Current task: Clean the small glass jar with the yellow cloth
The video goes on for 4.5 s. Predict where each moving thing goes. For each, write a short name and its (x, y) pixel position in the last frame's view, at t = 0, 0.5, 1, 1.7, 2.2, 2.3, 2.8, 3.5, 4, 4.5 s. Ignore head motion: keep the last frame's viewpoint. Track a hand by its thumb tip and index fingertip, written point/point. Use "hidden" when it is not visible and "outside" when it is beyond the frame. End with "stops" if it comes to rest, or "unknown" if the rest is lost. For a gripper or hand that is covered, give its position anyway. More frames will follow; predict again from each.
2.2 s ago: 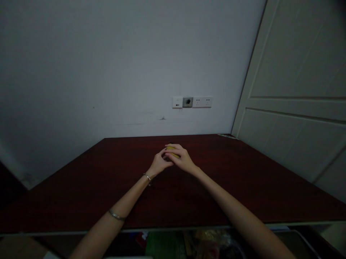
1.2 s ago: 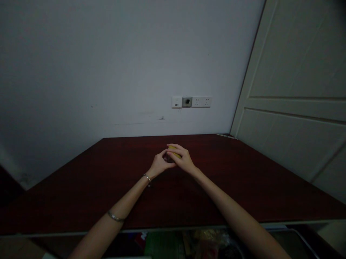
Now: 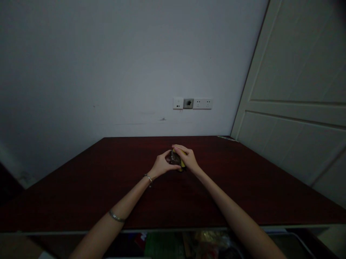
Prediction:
left hand: (179, 167)/(175, 151) (175, 154)/(175, 154) (172, 154)/(171, 149) (179, 169)/(173, 148) stops
right hand: (176, 148)/(172, 147) (172, 164)/(175, 143) (177, 150)/(176, 145) (181, 147)/(175, 143) (175, 157)/(171, 152) (178, 151)/(173, 148) (177, 155)/(172, 151) (179, 151)/(175, 147) (176, 152)/(171, 149) (175, 153)/(171, 150)

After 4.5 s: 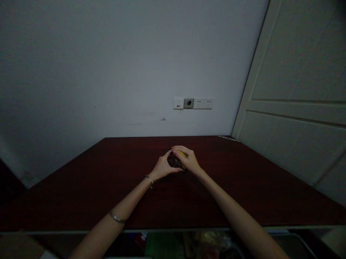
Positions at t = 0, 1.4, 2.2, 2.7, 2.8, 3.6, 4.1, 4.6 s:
left hand: (180, 170)/(176, 150) (178, 160)/(178, 153) (179, 166)/(175, 151) (180, 163)/(178, 154) (178, 161)/(178, 155) (175, 164)/(176, 149) (178, 165)/(176, 150) (180, 167)/(177, 149)
right hand: (176, 153)/(171, 151) (177, 156)/(173, 152) (177, 153)/(173, 149) (181, 151)/(175, 149) (182, 154)/(175, 148) (175, 156)/(176, 144) (178, 153)/(174, 147) (180, 151)/(176, 147)

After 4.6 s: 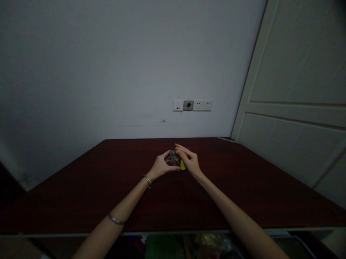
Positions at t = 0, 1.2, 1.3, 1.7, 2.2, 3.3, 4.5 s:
left hand: (179, 169)/(176, 151) (178, 174)/(177, 153) (179, 174)/(177, 153) (178, 169)/(175, 152) (178, 166)/(175, 152) (173, 156)/(175, 160) (180, 171)/(174, 151)
right hand: (179, 152)/(176, 149) (176, 156)/(172, 154) (176, 155)/(173, 153) (175, 156)/(171, 152) (177, 155)/(173, 151) (170, 167)/(174, 146) (177, 157)/(173, 154)

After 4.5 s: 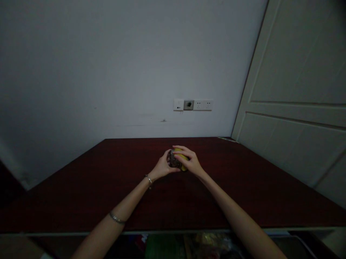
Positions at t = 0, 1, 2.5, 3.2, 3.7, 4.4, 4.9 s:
left hand: (181, 171)/(174, 150) (181, 173)/(176, 150) (180, 170)/(177, 151) (180, 168)/(178, 153) (180, 168)/(179, 155) (180, 164)/(179, 154) (179, 163)/(178, 154)

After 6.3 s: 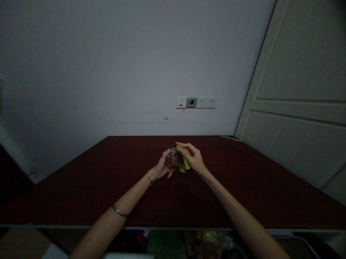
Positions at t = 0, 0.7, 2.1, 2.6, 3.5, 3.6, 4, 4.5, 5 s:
small glass jar: (174, 158) (172, 157) (167, 152) (168, 152) (172, 151) (174, 152) (174, 158) stops
yellow cloth: (184, 160) (184, 158) (179, 155) (177, 155) (174, 154) (174, 154) (177, 147) (186, 159) (188, 161)
left hand: (169, 149)/(178, 160) (163, 147)/(179, 162) (160, 145)/(171, 157) (161, 144)/(173, 155) (165, 146)/(175, 155) (168, 147)/(176, 156) (171, 149)/(178, 154) (170, 150)/(178, 159) (166, 148)/(180, 161)
right hand: (181, 150)/(179, 148) (182, 149)/(179, 147) (178, 163)/(176, 157) (177, 165)/(173, 161) (173, 167)/(168, 163) (173, 165)/(168, 161) (176, 157)/(171, 151) (181, 147)/(179, 147) (187, 153)/(185, 151)

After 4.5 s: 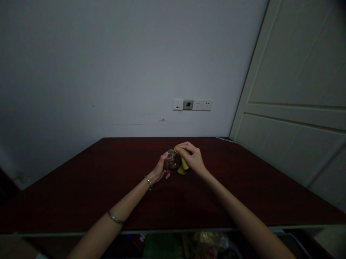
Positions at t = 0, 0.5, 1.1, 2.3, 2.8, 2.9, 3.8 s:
yellow cloth: (183, 161) (185, 163) (180, 161) (181, 155) (182, 156) (180, 159) (173, 156)
left hand: (167, 153)/(175, 161) (163, 150)/(177, 164) (159, 148)/(175, 160) (171, 154)/(178, 167) (164, 150)/(177, 166) (162, 149)/(176, 164) (169, 152)/(174, 165)
right hand: (179, 149)/(176, 149) (184, 155)/(182, 154) (181, 170)/(178, 165) (180, 157)/(177, 153) (183, 162)/(180, 158) (182, 166)/(178, 163) (173, 169)/(166, 164)

